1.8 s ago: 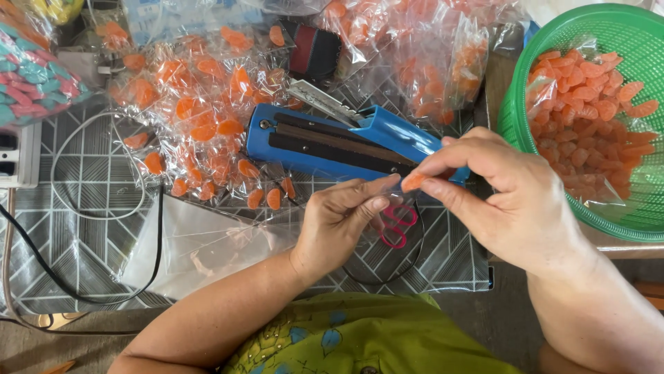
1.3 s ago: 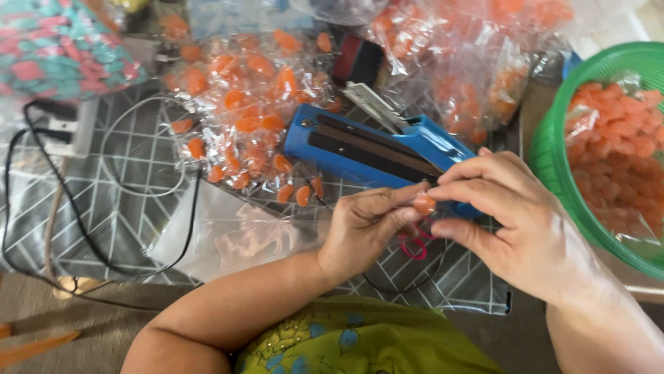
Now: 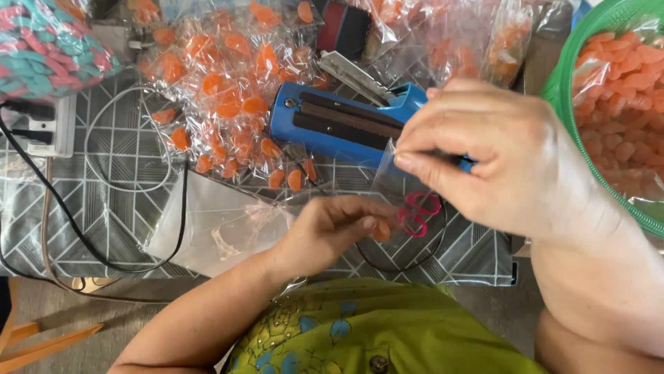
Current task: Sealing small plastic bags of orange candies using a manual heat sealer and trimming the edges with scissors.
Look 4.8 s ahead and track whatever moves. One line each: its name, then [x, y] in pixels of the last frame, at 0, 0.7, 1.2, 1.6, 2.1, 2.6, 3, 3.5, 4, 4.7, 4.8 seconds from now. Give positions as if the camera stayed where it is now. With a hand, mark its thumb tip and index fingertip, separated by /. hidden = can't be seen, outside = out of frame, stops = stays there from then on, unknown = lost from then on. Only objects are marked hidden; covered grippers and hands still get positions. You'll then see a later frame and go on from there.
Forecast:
blue heat sealer lever arm: [407, 104] [407, 104] [407, 104] [401, 116] [385, 123] [385, 122] [386, 120] [385, 122] [386, 122] [419, 117] [419, 117]
narrow clear plastic candy bag: [389, 192] [369, 175] [382, 171] [386, 168] stops
orange candy slice: [380, 230] [380, 189] [381, 161] [389, 152] stops
left hand: [378, 221]/[398, 215] [368, 200]/[370, 204] [385, 183]/[386, 180] [391, 168]/[395, 163] [392, 169]/[396, 167] [401, 184]/[397, 176] [401, 183]/[396, 174] [399, 180]/[395, 172] [400, 179]/[398, 170] [401, 172]/[397, 166] [400, 169]/[398, 167]
right hand: [390, 156]/[402, 161] [368, 212]/[363, 197] [395, 209]/[389, 163] [402, 69]/[393, 16] [374, 80]/[380, 37] [374, 80]/[382, 46] [373, 79]/[382, 50] [374, 81]/[380, 56] [373, 78]/[380, 62] [452, 147]/[456, 142] [423, 172]/[408, 153]

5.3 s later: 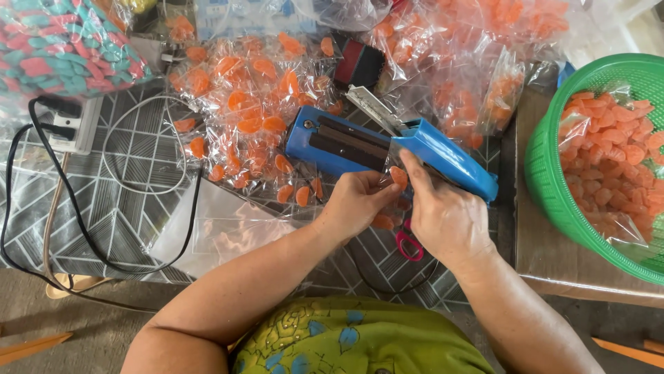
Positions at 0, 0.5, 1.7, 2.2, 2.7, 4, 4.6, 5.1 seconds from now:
blue heat sealer lever arm: [432, 148] [432, 148] [409, 145] [400, 148] [395, 151] [395, 154] [396, 153] [428, 146]
orange candy slice: [398, 178] [399, 177] [396, 188] stops
left hand: [405, 186]/[403, 190] [403, 185]/[402, 192] [397, 199]/[401, 198] stops
right hand: [426, 186]/[407, 151] [430, 191]/[408, 155] [422, 94]/[420, 70] [404, 97]/[410, 80] [391, 101]/[403, 88] [386, 103]/[404, 90] [387, 104]/[405, 91] [449, 149]/[448, 146]

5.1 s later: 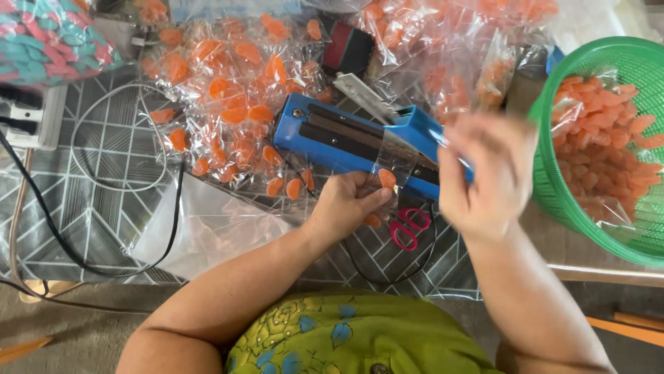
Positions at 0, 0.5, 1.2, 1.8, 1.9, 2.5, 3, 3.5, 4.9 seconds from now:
blue heat sealer lever arm: [419, 132] [419, 132] [419, 132] [419, 132] [413, 133] [389, 139] [388, 140] [387, 140] [433, 132]
orange candy slice: [387, 179] [387, 179] [395, 178] [400, 170] [400, 170] [401, 170] [400, 170] [400, 173] [397, 178]
left hand: [390, 192]/[391, 191] [391, 191]/[387, 188] [386, 189]/[388, 175] [399, 183]/[400, 182] [400, 182]/[399, 183] [400, 180]/[399, 183] [404, 184]/[399, 185] [406, 189]/[400, 186] [401, 195]/[399, 191]
right hand: [448, 136]/[448, 133] [412, 184]/[400, 141] [423, 186]/[414, 162] [464, 97]/[448, 50] [439, 102]/[429, 54] [398, 105]/[409, 65] [394, 109]/[402, 73] [394, 107]/[401, 76] [433, 199]/[427, 190]

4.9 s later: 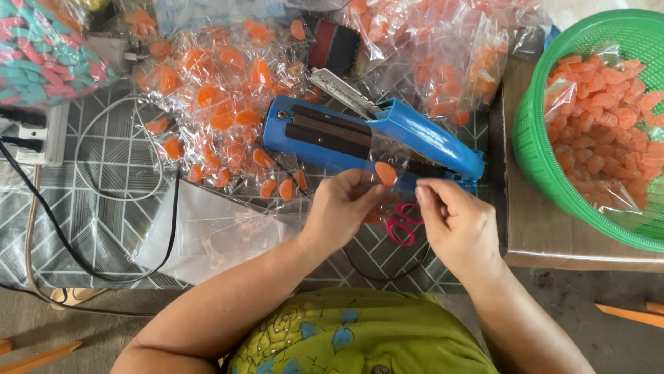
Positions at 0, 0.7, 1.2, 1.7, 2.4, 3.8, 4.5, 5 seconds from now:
narrow clear plastic candy bag: [383, 182] [376, 205] [379, 208] [377, 213] [375, 220] [376, 218] [377, 216] [377, 205]
orange candy slice: [385, 173] [370, 233] hidden hidden hidden [372, 224] [375, 223] [366, 218]
orange candy slice: hidden hidden hidden hidden [437, 178] [397, 189] [390, 191] [386, 193]
left hand: [389, 190]/[388, 186] [388, 162]/[395, 161] [394, 192]/[393, 195] [406, 197]/[405, 195] [409, 204]/[412, 197] [387, 189]/[403, 167] [397, 201]/[392, 196] [385, 208]/[394, 198]
right hand: [421, 193]/[416, 184] [371, 246]/[368, 243] [618, 140]/[623, 128] [593, 122]/[602, 121] [447, 183]/[443, 176] [402, 196]/[411, 190] [404, 203]/[408, 200] [412, 178]/[414, 158]

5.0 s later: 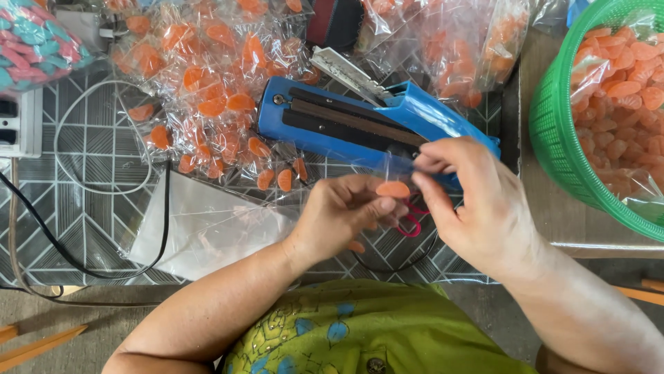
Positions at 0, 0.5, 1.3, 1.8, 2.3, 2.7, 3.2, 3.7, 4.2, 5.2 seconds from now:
blue heat sealer lever arm: [421, 112] [421, 112] [421, 112] [387, 120] [380, 122] [378, 123] [378, 121] [376, 122] [381, 122] [427, 116]
narrow clear plastic candy bag: [384, 203] [366, 194] [376, 184] [375, 186] [375, 185] [376, 185] [376, 183] [375, 184] [375, 186] [366, 197]
orange candy slice: [393, 189] [390, 174] [385, 153] [385, 154] [386, 155] [388, 156] [388, 156] [387, 157] [387, 157] [376, 160]
left hand: [392, 205]/[401, 193] [384, 174]/[384, 178] [381, 167]/[385, 166] [381, 166]/[383, 166] [389, 185]/[387, 177] [389, 203]/[390, 192] [383, 178]/[390, 184] [381, 177]/[390, 184] [384, 176]/[388, 181] [380, 175]/[383, 173]
right hand: [423, 174]/[426, 153] [357, 221]/[373, 148] [429, 58]/[429, 16] [377, 78]/[381, 47] [366, 83]/[377, 64] [367, 80]/[371, 84] [366, 80]/[371, 89] [365, 82]/[372, 93] [370, 78]/[373, 95] [392, 166]/[366, 127]

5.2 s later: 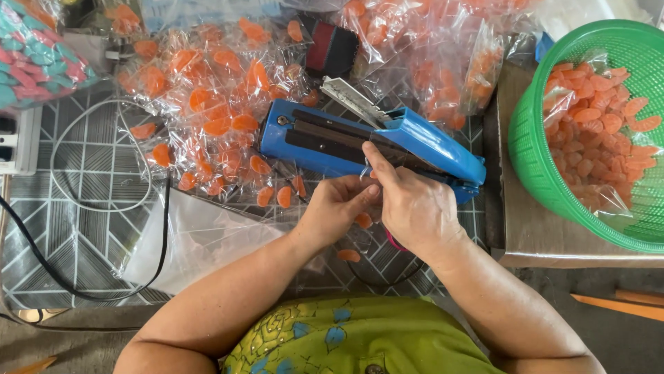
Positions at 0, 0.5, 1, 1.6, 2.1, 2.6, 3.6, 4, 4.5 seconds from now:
pink-handled scissors: [394, 239] [394, 239] [404, 228] [403, 252] [409, 266] [412, 267] [406, 270] [409, 277] [405, 218]
narrow clear plastic candy bag: [365, 210] [375, 204] [378, 191] [349, 215] [375, 236] [382, 241] [326, 249] [255, 159] [369, 202]
orange candy slice: [363, 219] [367, 224] [369, 211] [335, 247] [354, 267] [360, 275] [319, 263] [345, 232] [372, 199]
orange candy slice: [375, 175] [384, 172] [397, 147] [360, 176] [395, 203] [404, 211] [360, 175] hidden hidden
left hand: [378, 189]/[380, 187] [383, 188]/[384, 180] [393, 180]/[397, 151] [346, 229]/[371, 181] [373, 247]/[407, 203] [376, 260]/[416, 216] [333, 241]/[373, 180] [264, 154]/[202, 55] [370, 243]/[390, 216]
right hand: [390, 180]/[366, 144] [424, 192]/[407, 164] [401, 231]/[406, 219] [410, 268]/[395, 237] [415, 307]/[395, 255] [403, 295]/[393, 255] [405, 300]/[386, 259] [391, 305]/[379, 245] [378, 229]/[406, 188]

